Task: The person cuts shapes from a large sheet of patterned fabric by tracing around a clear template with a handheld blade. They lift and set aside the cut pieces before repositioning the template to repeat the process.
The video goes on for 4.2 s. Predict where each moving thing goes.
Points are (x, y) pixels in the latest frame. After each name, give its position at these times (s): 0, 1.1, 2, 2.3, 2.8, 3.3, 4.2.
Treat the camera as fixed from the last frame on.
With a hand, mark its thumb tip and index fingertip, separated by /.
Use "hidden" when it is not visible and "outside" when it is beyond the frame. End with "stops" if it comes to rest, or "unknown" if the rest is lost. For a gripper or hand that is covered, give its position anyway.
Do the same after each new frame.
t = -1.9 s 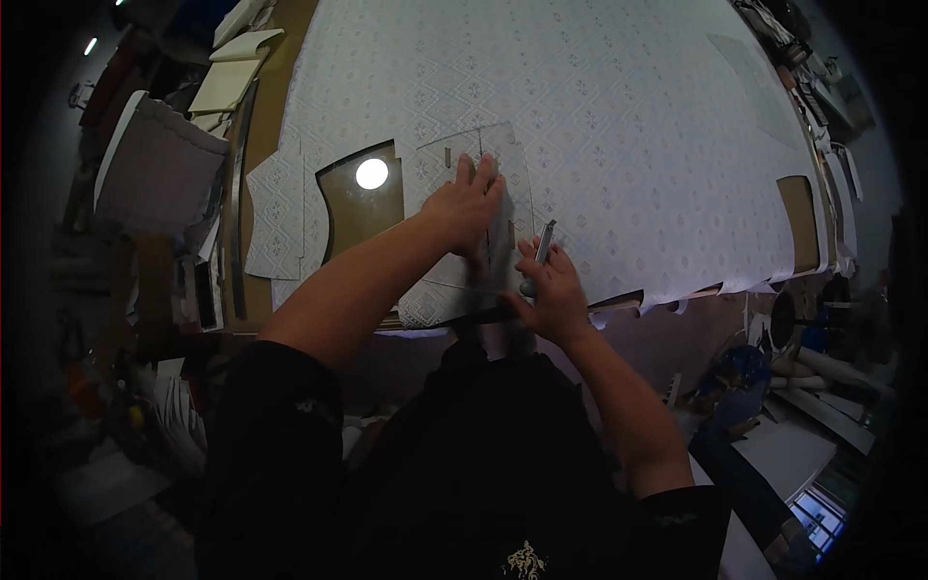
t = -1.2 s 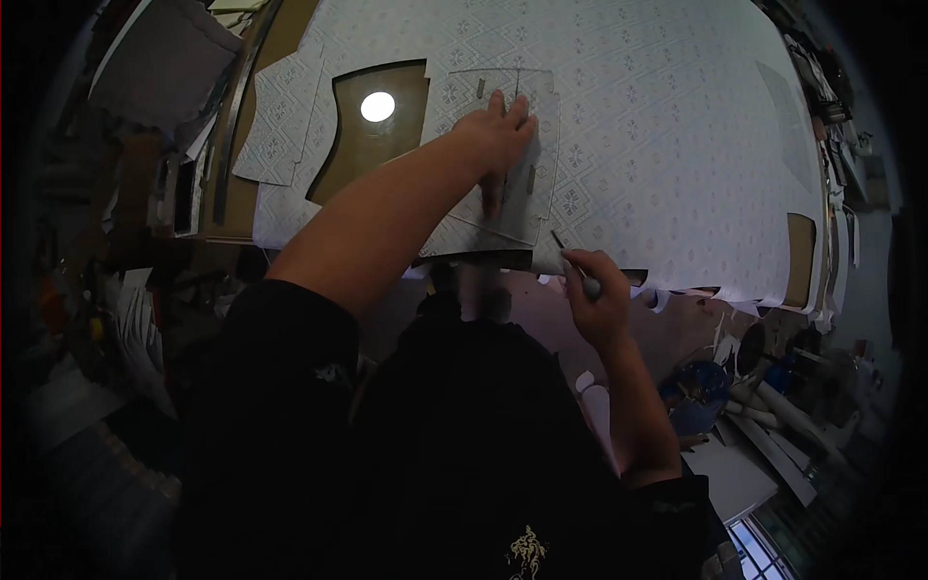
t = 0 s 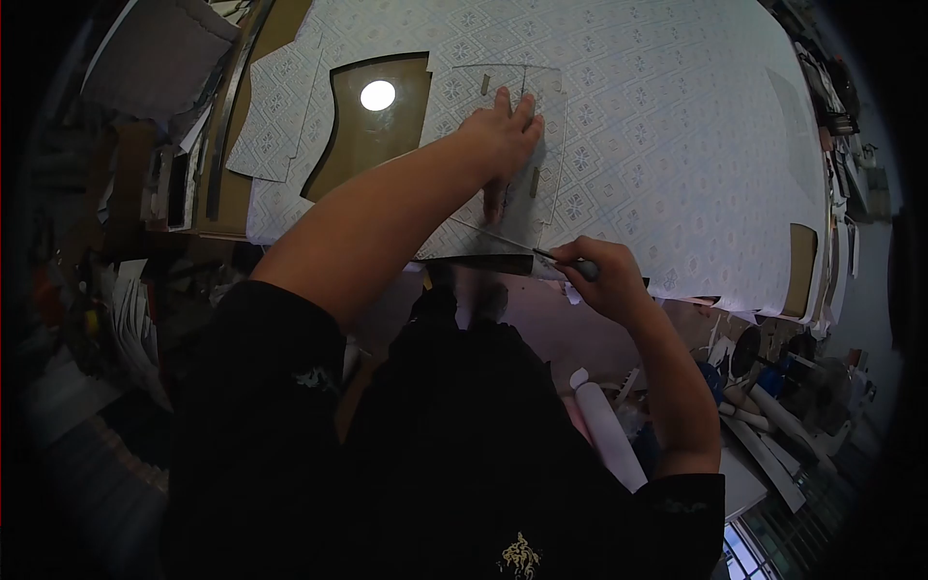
grey handheld craft knife: (566, 261) (514, 312) (551, 275) (553, 272) (550, 265) (578, 263) (581, 223)
right hand: (559, 269)/(560, 259) (511, 320)/(508, 304) (545, 268)/(556, 264) (545, 263)/(557, 264) (541, 255)/(551, 257) (569, 255)/(580, 251) (582, 234)/(579, 222)

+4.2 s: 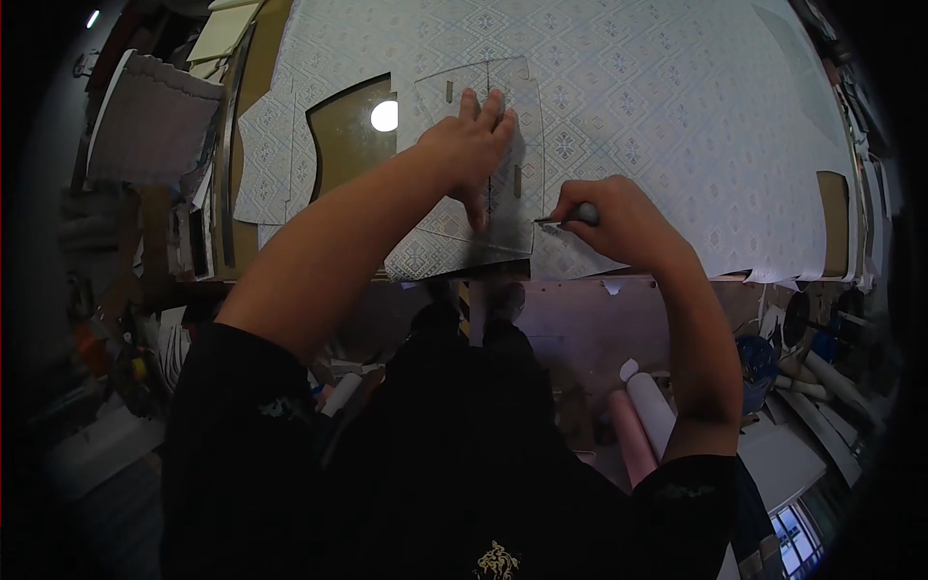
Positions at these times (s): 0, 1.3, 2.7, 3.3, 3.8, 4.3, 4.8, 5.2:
grey handheld craft knife: (568, 216) (568, 241) (562, 95) (565, 68) (562, 66) (564, 87) (549, 80) (544, 63)
left hand: (469, 222)/(506, 113) (470, 223)/(504, 112) (465, 228)/(507, 115) (489, 193)/(505, 114) (469, 222)/(505, 113) (473, 216)/(506, 115) (502, 161)/(509, 118) (470, 227)/(510, 115)
right hand: (572, 228)/(566, 215) (559, 234)/(566, 233) (552, 94)/(559, 91) (561, 72)/(560, 64) (559, 75)/(560, 70) (552, 89)/(555, 82) (536, 74)/(547, 73) (531, 61)/(542, 60)

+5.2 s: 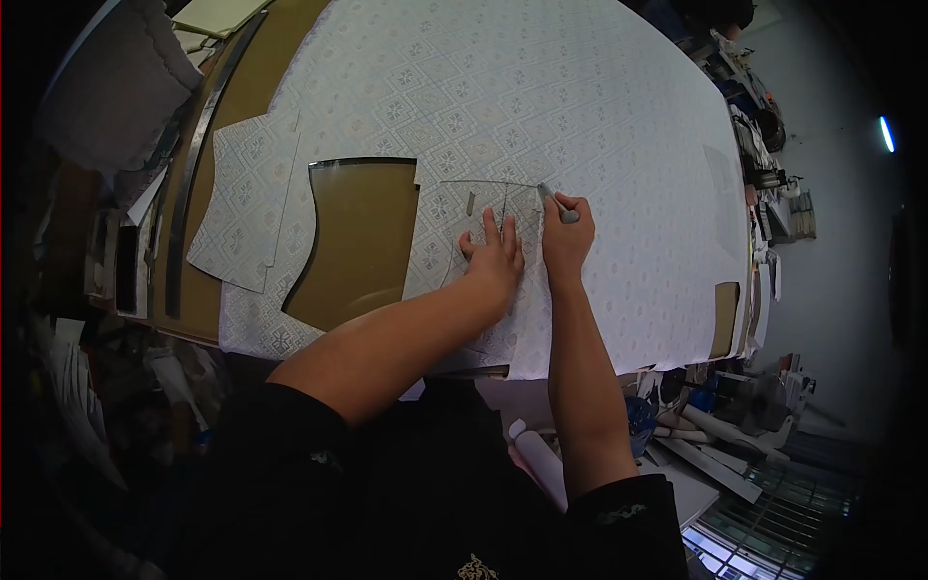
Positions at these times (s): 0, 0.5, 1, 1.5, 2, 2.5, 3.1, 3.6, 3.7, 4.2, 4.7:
grey handheld craft knife: (558, 204) (567, 189) (500, 162) (468, 164) (462, 160) (438, 149) (435, 185) (442, 245) (441, 257) (438, 265) (597, 223)
left hand: (466, 334)/(514, 239) (492, 283)/(511, 236) (497, 277)/(507, 241) (507, 274)/(505, 242) (509, 274)/(505, 245) (505, 276)/(506, 247) (501, 284)/(507, 252) (506, 280)/(508, 250) (506, 283)/(508, 257) (499, 248)/(494, 229) (501, 275)/(508, 240)
right hand: (549, 200)/(556, 200) (561, 190)/(564, 182) (504, 172)/(499, 161) (471, 177)/(468, 167) (465, 171)/(457, 164) (450, 159)/(437, 157) (451, 190)/(437, 192) (455, 257)/(445, 251) (453, 268)/(444, 260) (437, 281)/(424, 274) (586, 229)/(587, 218)

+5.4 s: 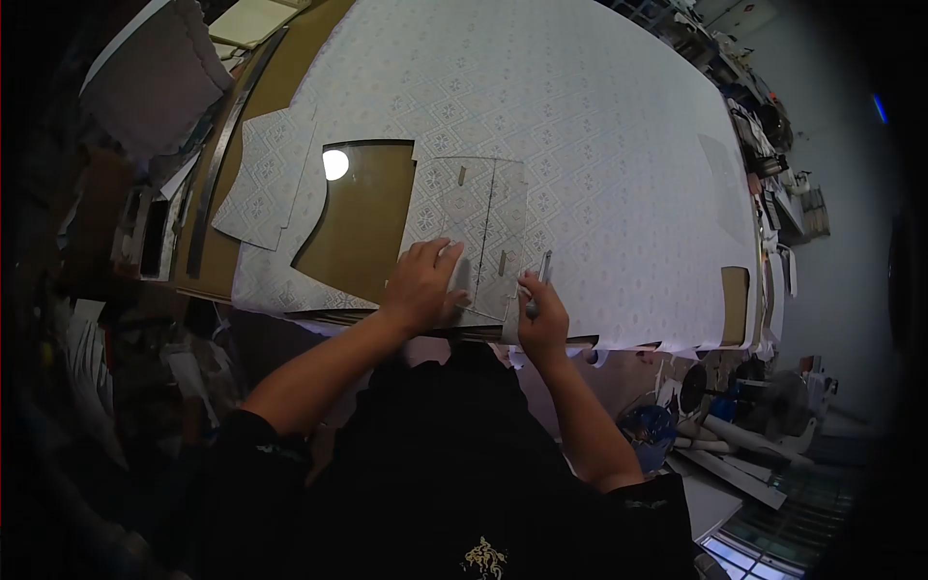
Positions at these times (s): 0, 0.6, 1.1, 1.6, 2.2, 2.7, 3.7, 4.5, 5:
grey handheld craft knife: (539, 284) (579, 275) (622, 276) (629, 281) (628, 283) (631, 280) (625, 298) stops
clear plastic template: (476, 238) (538, 231) (585, 233) (586, 233) (586, 233) (587, 237) (576, 254) stops
patterned fabric cutout: (473, 238) (474, 237) (480, 241) (418, 225) (274, 175) stops
left hand: (459, 290)/(457, 243) (460, 295)/(448, 259) (466, 252)/(427, 242) (395, 226)/(371, 215) (251, 178)/(232, 160) (534, 237)/(543, 195) (565, 266)/(567, 227) (560, 271)/(565, 225) unknown
right hand: (522, 294)/(527, 278) (549, 293)/(561, 273) (597, 293)/(608, 278) (604, 290)/(616, 274) (609, 289)/(619, 270) (604, 290)/(619, 275) (594, 327)/(614, 302) (605, 317)/(617, 300) (608, 315)/(615, 301)

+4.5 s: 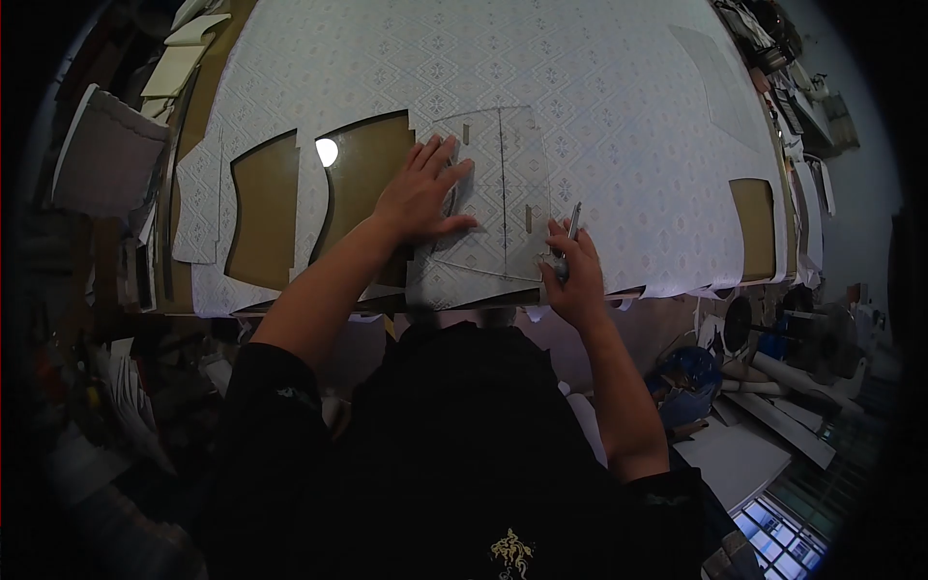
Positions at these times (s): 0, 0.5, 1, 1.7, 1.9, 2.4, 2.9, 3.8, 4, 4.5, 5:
right hand: (544, 265)/(551, 242) (550, 262)/(551, 243) (529, 279)/(550, 242) (529, 281)/(549, 244) (529, 282)/(549, 245) (527, 282)/(548, 246) (529, 284)/(550, 250) (563, 263)/(562, 248) (566, 264)/(562, 249) (535, 274)/(548, 249) (523, 282)/(540, 253)

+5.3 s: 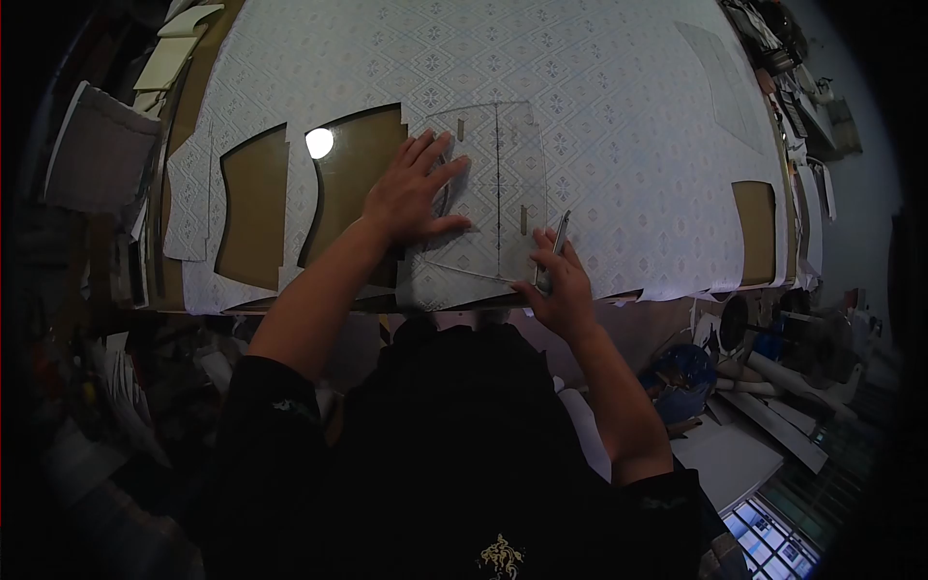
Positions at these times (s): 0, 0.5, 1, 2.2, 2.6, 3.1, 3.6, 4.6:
right hand: (517, 284)/(536, 256) (517, 284)/(532, 258) (516, 285)/(534, 260) (516, 284)/(536, 256) (516, 283)/(536, 256) (546, 273)/(539, 253) (518, 285)/(535, 257) (522, 283)/(531, 256)

